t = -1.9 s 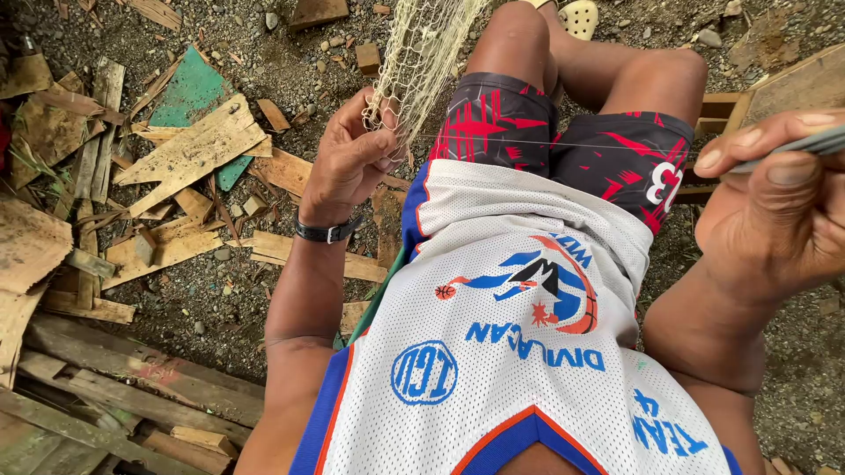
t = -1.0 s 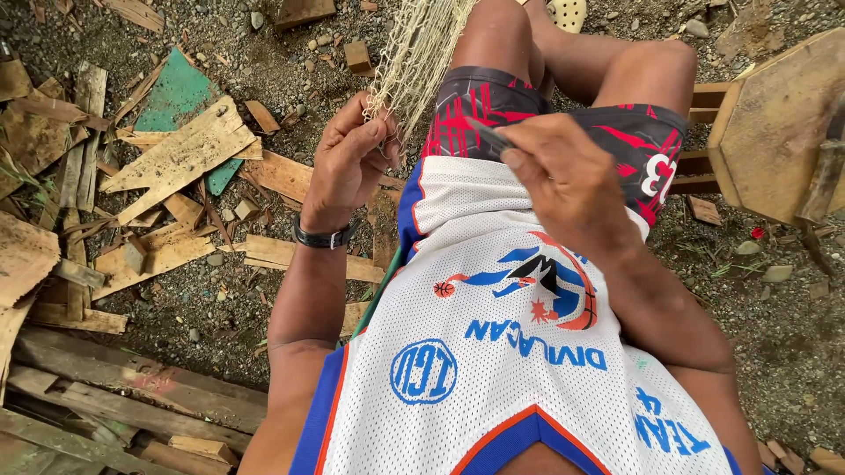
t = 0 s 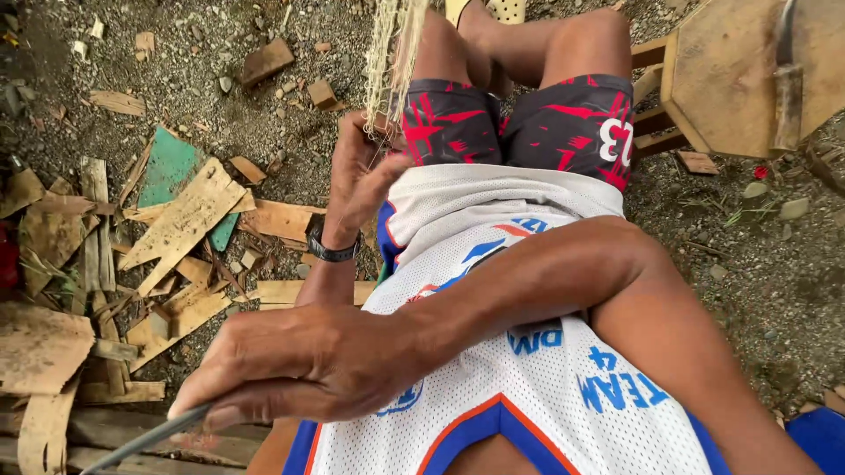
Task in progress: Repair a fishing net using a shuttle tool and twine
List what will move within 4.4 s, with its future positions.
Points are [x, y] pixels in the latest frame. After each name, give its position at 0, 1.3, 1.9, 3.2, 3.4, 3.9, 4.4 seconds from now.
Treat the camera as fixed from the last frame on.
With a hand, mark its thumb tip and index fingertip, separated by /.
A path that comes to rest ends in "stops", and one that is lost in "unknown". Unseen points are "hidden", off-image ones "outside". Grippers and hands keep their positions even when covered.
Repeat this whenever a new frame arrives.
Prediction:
cream fishing net: [393, 59] [374, 89] [398, 82] [390, 89] [393, 84] [405, 79] [404, 91]
grey netting shuttle: [158, 434] [403, 155] [369, 170] [410, 158] [406, 160] [390, 168] [482, 271]
left hand: [405, 159]/[384, 130] [344, 145]/[367, 150] [366, 147]/[389, 150] [371, 147]/[392, 150] [369, 146]/[392, 151] [378, 155]/[402, 156] [392, 156]/[409, 154]
right hand: [229, 421]/[180, 408] [412, 157]/[403, 146] [380, 179]/[369, 155] [425, 161]/[417, 152] [420, 167]/[410, 154] [393, 181]/[386, 149] [465, 285]/[461, 260]

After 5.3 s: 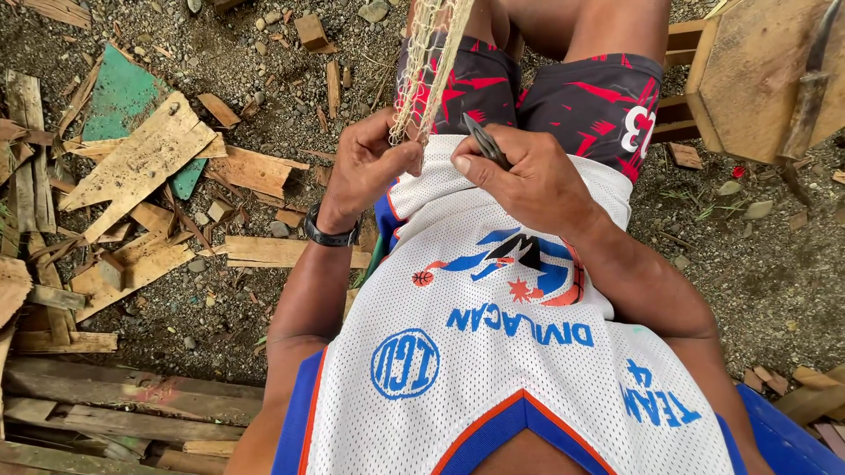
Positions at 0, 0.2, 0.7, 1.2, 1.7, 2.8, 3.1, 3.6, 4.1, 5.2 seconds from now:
cream fishing net: [430, 66] [427, 63] [436, 63] [429, 64] [424, 62] [450, 59] [447, 57] [386, 57] [384, 52] [403, 57]
grey netting shuttle: [486, 142] [487, 144] [488, 139] [483, 139] [492, 148] [563, 223] [515, 253] [385, 268] [489, 177] [410, 134]
left hand: [417, 152]/[424, 141] [413, 142]/[419, 142] [416, 160]/[417, 145] [410, 149]/[415, 138] [406, 131]/[411, 137] [433, 136]/[429, 136] [433, 133]/[428, 136] [360, 156]/[360, 137] [376, 161]/[368, 133] [356, 127]/[355, 152]
right hand: [464, 156]/[456, 162] [462, 159]/[454, 165] [459, 154]/[454, 158] [453, 156]/[448, 159] [460, 168]/[454, 169] [523, 236]/[512, 239] [496, 240]/[485, 241] [371, 282]/[358, 267] [458, 206]/[436, 200] [446, 128]/[423, 117]

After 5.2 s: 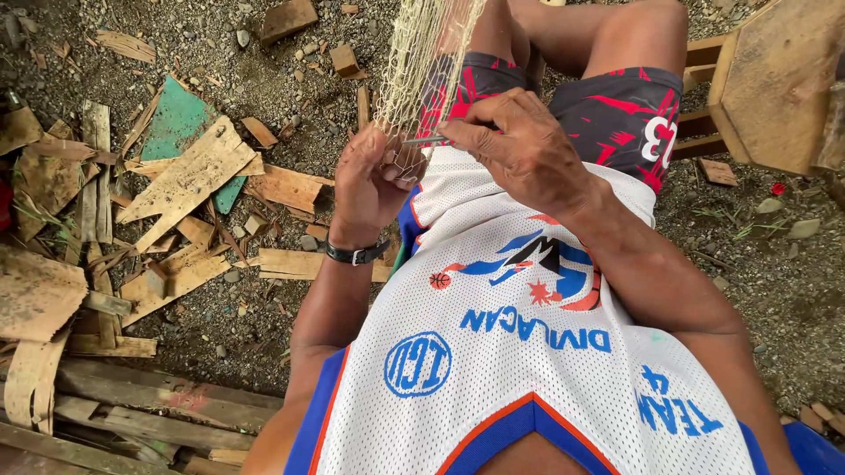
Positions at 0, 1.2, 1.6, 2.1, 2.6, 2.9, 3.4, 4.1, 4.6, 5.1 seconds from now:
cream fishing net: [425, 73] [448, 66] [447, 67] [436, 65] [434, 73] [434, 72] [442, 72] [463, 65] [470, 69] [452, 82]
grey netting shuttle: [430, 141] [518, 143] [454, 136] [493, 249] [462, 171] [448, 136] [449, 139] [472, 143] [571, 178] [516, 207]
left hand: [382, 136]/[380, 160] [409, 119]/[421, 136] [402, 121]/[408, 147] [401, 131]/[405, 149] [402, 135]/[404, 155] [397, 131]/[396, 155] [395, 132]/[402, 153] [424, 142]/[430, 159] [426, 134]/[446, 152] [430, 129]/[443, 147]
right hand: [464, 136]/[442, 125] [504, 171]/[492, 155] [474, 137]/[461, 125] [499, 244]/[484, 251] [482, 150]/[476, 138] [473, 136]/[472, 131] [467, 140]/[461, 135] [457, 181]/[453, 178] [564, 199]/[554, 180] [499, 205]/[489, 191]

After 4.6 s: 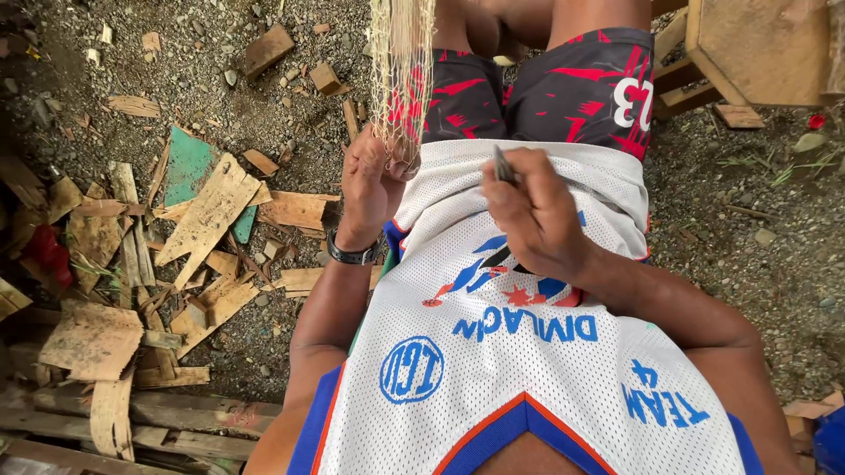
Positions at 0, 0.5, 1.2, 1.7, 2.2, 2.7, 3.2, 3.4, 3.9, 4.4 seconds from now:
cream fishing net: [401, 73] [391, 88] [386, 85] [375, 82] [369, 64] [374, 77] [368, 72] [375, 68] [364, 73] [365, 85]
grey netting shuttle: [503, 168] [466, 203] [457, 239] [447, 259] [444, 274] [474, 226] [448, 256] [455, 255] [526, 175] [542, 152]
left hand: [372, 145]/[397, 158] [378, 139]/[398, 153] [388, 146]/[385, 178] [381, 133]/[385, 163] [376, 117]/[392, 137] [368, 133]/[374, 138] [376, 126]/[383, 132] [377, 123]/[383, 126] [346, 117]/[369, 119] [354, 128]/[364, 141]
right hand: [499, 190]/[487, 172] [447, 205]/[437, 192] [442, 238]/[431, 226] [442, 254]/[427, 238] [445, 265]/[435, 255] [458, 220]/[445, 221] [440, 246]/[427, 238] [448, 248]/[432, 239] [490, 178]/[479, 180] [497, 168]/[491, 166]

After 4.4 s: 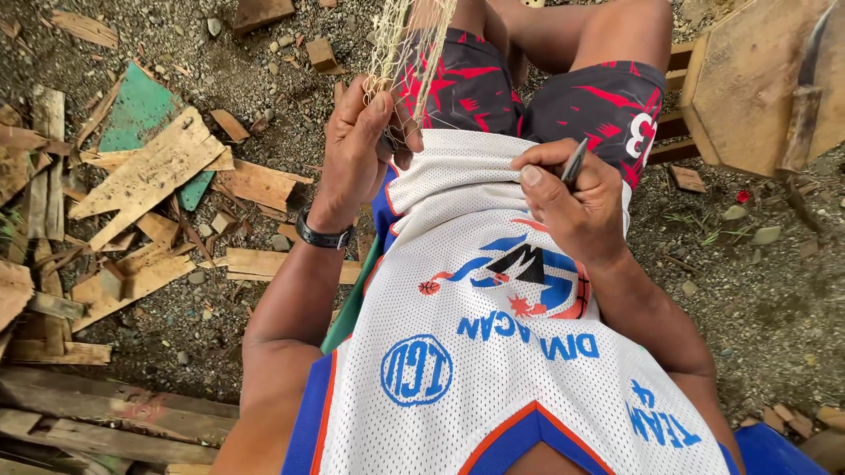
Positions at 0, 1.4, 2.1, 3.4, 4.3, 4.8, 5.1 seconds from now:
cream fishing net: [409, 55] [431, 16] [441, 22] [542, 26] [549, 52] stops
grey netting shuttle: [574, 164] [639, 151] [624, 166] [564, 152] [551, 148] [558, 146] [565, 144]
left hand: [388, 98]/[390, 116] [372, 76]/[380, 80] [391, 91]/[379, 89] [458, 58]/[460, 55] [482, 70]/[482, 54] [480, 68]/[477, 64] [495, 60]/[478, 55]
right hand: [527, 171]/[518, 169] [607, 159]/[589, 150] [613, 152]/[597, 148] [592, 93]/[592, 108] [585, 85]/[579, 97] [591, 82]/[581, 97] [598, 77]/[586, 93]

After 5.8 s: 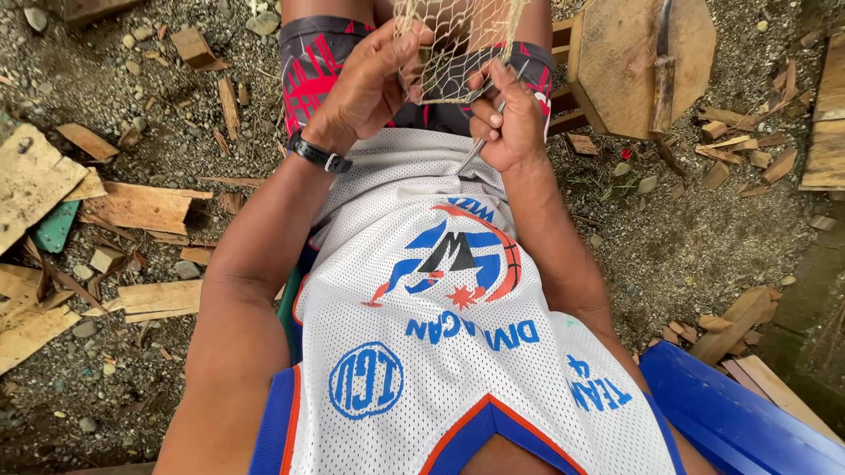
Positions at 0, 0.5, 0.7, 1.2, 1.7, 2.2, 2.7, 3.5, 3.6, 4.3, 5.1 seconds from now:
cream fishing net: [457, 45] [446, 37] [423, 21] [394, 17] [398, 20] [381, 6] outside outside [374, 4] [373, 11] outside
grey netting shuttle: [482, 139] [492, 120] [505, 125] [620, 152] [605, 172] [496, 157] [511, 176] [511, 176] [511, 176] [511, 176] hidden
curved knife with wooden handle: [664, 61] [664, 61] [664, 61] [664, 61] [664, 61] [664, 61] [664, 61] [664, 61] [664, 61] [670, 79] [454, 159]
left hand: [417, 39]/[429, 39] [440, 85]/[438, 84] [430, 88]/[433, 90] [409, 102]/[413, 100] [416, 109]/[421, 102] [396, 103]/[401, 101] [399, 77]/[400, 80] [389, 76]/[393, 79] [392, 82]/[396, 83] [393, 86]/[397, 78] [392, 91]/[399, 82]
right hand: [497, 64]/[489, 76] [481, 74]/[474, 74] [483, 90]/[477, 80] [634, 107]/[621, 104] [575, 148]/[572, 133] [480, 155]/[481, 130] [398, 206]/[408, 174] outside [684, 37]/[703, 34] [686, 31]/[684, 19] [418, 126]/[413, 130]

